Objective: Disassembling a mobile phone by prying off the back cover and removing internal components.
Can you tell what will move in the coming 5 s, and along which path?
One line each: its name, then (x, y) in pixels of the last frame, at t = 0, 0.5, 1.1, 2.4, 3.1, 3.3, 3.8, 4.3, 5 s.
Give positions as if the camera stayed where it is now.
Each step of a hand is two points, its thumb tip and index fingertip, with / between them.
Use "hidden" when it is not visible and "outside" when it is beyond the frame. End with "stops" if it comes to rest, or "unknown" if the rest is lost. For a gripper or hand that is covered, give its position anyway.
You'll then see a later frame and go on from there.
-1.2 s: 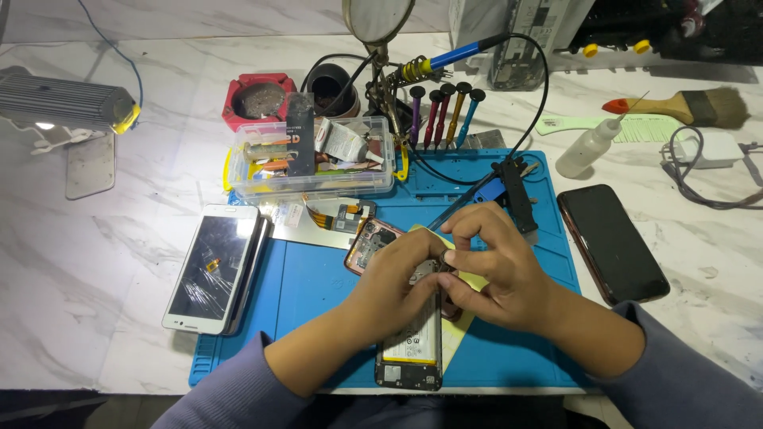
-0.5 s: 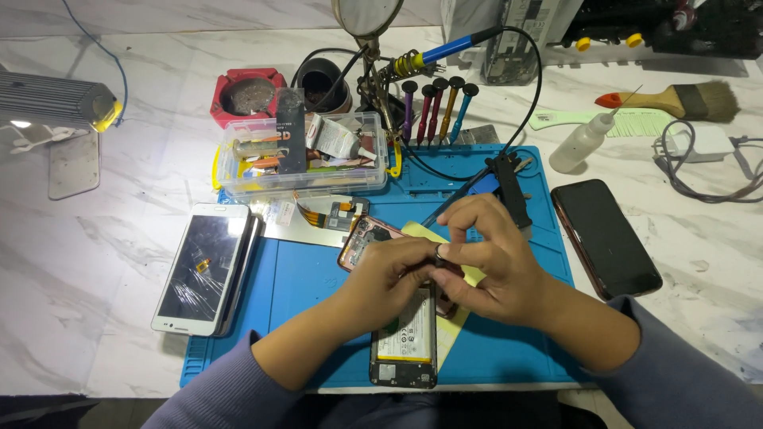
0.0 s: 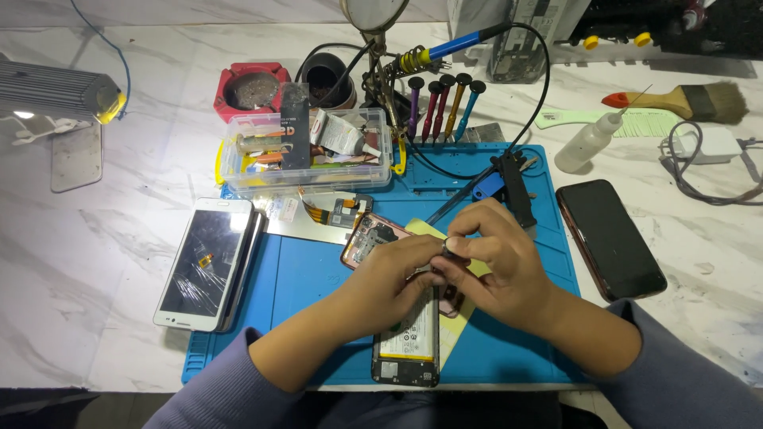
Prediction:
opened phone with exposed battery: (408, 319) (408, 320) (416, 336) (422, 332) (437, 299) (426, 304) stops
pink phone frame: (399, 262) (399, 262) (399, 262) (393, 259) (329, 250) (324, 256) (337, 272) (334, 277) (320, 280)
small dark precision screwdriver: (447, 253) (447, 258) (450, 259) (432, 255) (445, 215) (446, 215) (469, 229) (446, 255) (424, 258)
left hand: (441, 268)/(445, 272) (451, 271)/(431, 265) (453, 293)/(437, 268) (383, 226)/(383, 228) (286, 226)/(301, 217) (281, 237)/(291, 231) (310, 263)/(299, 257) (367, 262)/(379, 243) (399, 265)/(403, 261)
right hand: (438, 259)/(447, 252) (432, 268)/(443, 255) (442, 267)/(449, 253) (444, 260)/(425, 246) (465, 230)/(450, 212) (466, 228)/(446, 203) (469, 235)/(475, 199) (449, 256)/(459, 232) (423, 264)/(431, 246)

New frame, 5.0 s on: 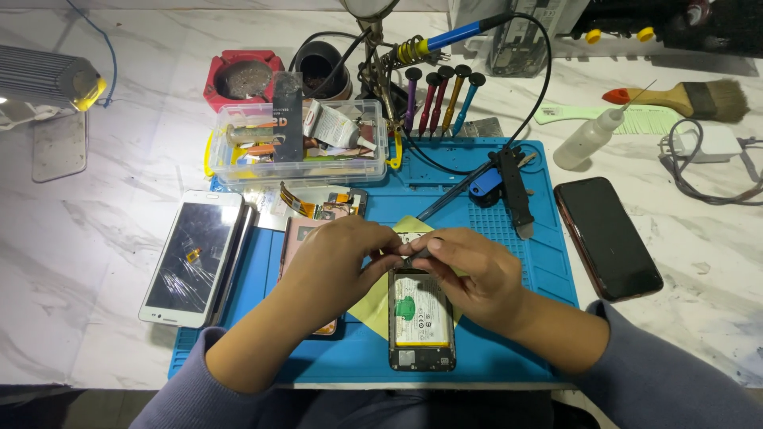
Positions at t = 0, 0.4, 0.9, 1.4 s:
right hand: (417, 259)/(426, 241) (410, 258)/(418, 244) (407, 259)/(412, 241) (377, 254)/(375, 250)

